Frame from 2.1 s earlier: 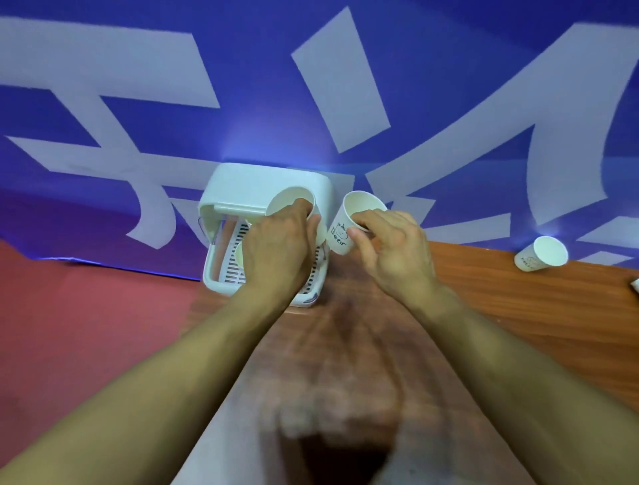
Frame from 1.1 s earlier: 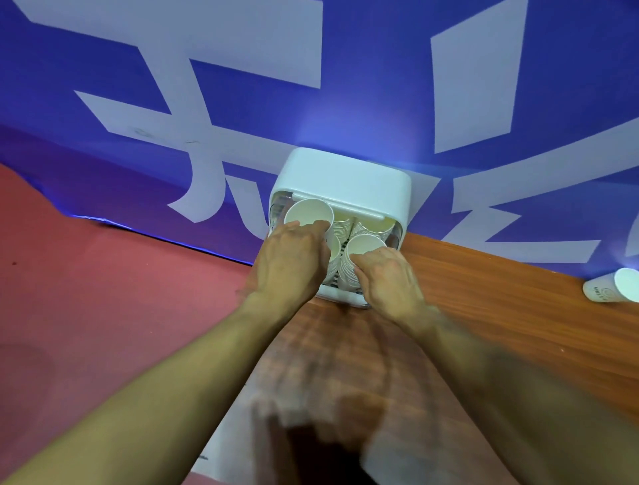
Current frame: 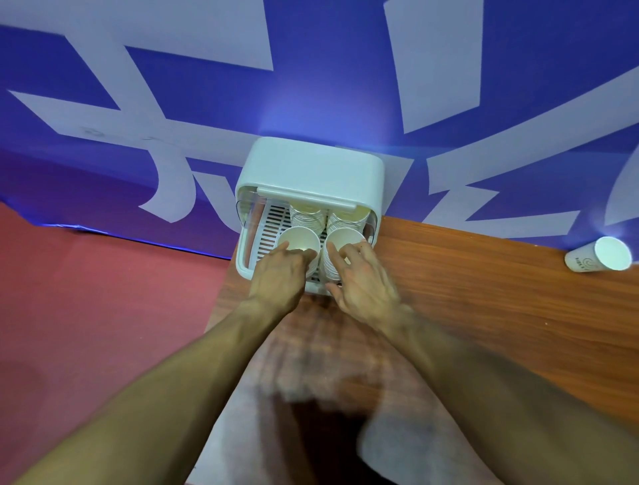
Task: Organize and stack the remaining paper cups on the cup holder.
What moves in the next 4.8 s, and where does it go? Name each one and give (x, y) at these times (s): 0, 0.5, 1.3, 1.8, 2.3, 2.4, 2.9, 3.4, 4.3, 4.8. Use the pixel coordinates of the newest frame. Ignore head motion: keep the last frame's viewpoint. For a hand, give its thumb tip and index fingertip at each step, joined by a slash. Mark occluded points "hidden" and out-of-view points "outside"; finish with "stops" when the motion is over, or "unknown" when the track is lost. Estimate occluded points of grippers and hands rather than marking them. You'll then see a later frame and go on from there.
white paper cup: (598, 256) (598, 256) (598, 256) (598, 256) (598, 256) (598, 256) (598, 256) (598, 256) (603, 259) outside
left hand: (294, 267)/(306, 268) (308, 268)/(313, 249) (525, 359)/(546, 322) outside outside outside outside outside outside/(635, 271) outside
right hand: (328, 287)/(333, 246) (341, 294)/(335, 268) (585, 386)/(602, 358) outside outside outside outside outside outside outside

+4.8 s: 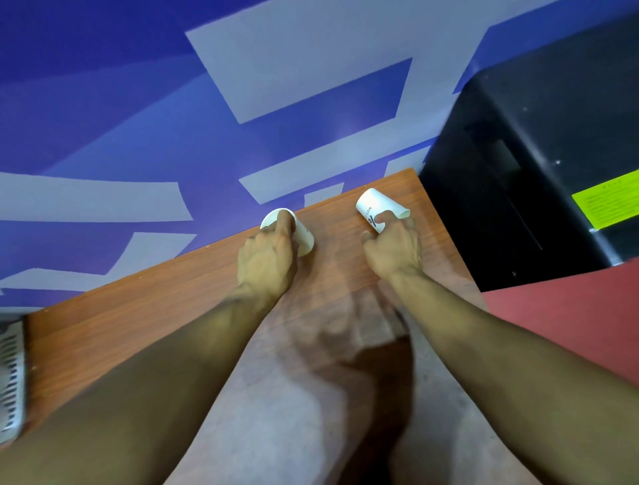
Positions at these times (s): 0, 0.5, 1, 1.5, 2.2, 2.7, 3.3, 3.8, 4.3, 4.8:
white paper cup: (288, 231) (294, 230) (251, 241) outside hidden hidden outside outside outside outside
white paper cup: (381, 209) (373, 204) (339, 232) (70, 361) hidden hidden outside outside outside outside
left hand: (285, 246)/(285, 234) (291, 240)/(293, 228) (246, 270)/(252, 252) outside unknown
right hand: (367, 232)/(378, 217) (366, 222)/(374, 215) (339, 251)/(337, 200) (13, 484)/outside unknown

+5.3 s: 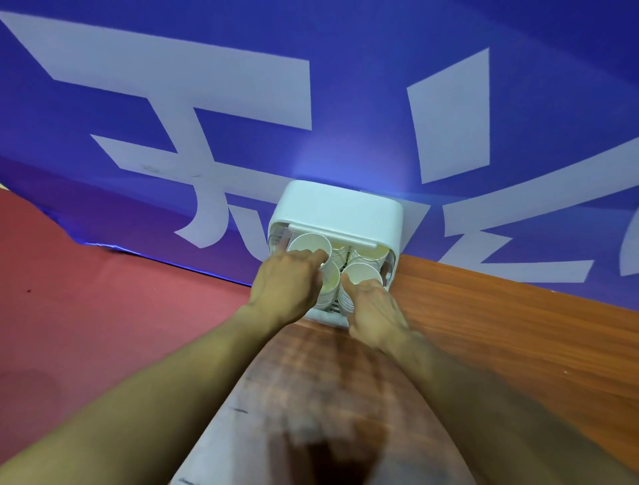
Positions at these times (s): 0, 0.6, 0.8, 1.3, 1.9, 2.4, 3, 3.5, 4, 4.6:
white paper cup: (310, 253) (320, 274) (323, 272) hidden hidden hidden hidden hidden hidden hidden
stack of white paper cups: (327, 285) (327, 285) (327, 285) (322, 278) (309, 270) (296, 245) (298, 238) stops
stack of white paper cups: (352, 291) (352, 291) (352, 291) (361, 285) (356, 286) (355, 288) (356, 289) (320, 278) (296, 269) (294, 269)
left hand: (316, 268)/(320, 260) (317, 292)/(329, 288) (324, 290)/(331, 290) (336, 297)/(314, 262) (322, 286)/(300, 250) (312, 256)/(285, 231) (312, 247)/(292, 231) (289, 282)/(291, 255) (290, 287)/(282, 254) (290, 291)/(278, 252)
right hand: (352, 315)/(343, 269) (352, 314)/(344, 266) (358, 317)/(347, 267) (355, 303)/(363, 269) (332, 295)/(364, 268) (332, 297)/(363, 271) (333, 297)/(364, 271) (300, 286)/(328, 261) (287, 287)/(306, 256) (285, 290)/(306, 257)

